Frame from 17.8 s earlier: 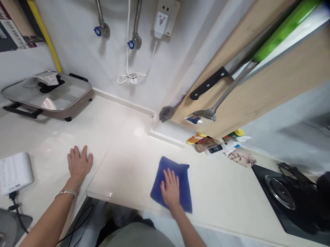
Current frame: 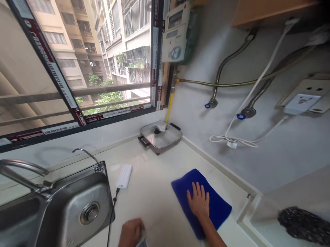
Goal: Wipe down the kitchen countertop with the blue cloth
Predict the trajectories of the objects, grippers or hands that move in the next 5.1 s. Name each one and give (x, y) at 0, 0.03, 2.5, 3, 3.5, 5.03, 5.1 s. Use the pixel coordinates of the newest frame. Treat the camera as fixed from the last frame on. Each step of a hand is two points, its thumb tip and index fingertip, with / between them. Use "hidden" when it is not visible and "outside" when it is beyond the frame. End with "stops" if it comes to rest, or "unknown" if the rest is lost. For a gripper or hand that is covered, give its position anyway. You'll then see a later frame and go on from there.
blue cloth: (201, 202) (202, 206) (153, 176) (176, 212) (207, 236) (186, 157) (183, 158)
right hand: (189, 193)/(194, 184) (189, 196)/(195, 187) (148, 174)/(149, 166) (165, 218)/(162, 202) (193, 235)/(197, 219) (177, 154)/(180, 148) (175, 155)/(177, 149)

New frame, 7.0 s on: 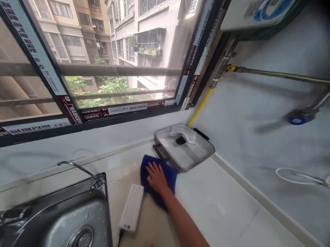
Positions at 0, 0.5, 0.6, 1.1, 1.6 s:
blue cloth: (158, 178) (155, 167) (155, 169) (179, 205) outside
right hand: (148, 177)/(146, 167) (149, 161)/(154, 153) (150, 164)/(156, 156) (171, 201)/(175, 186) outside

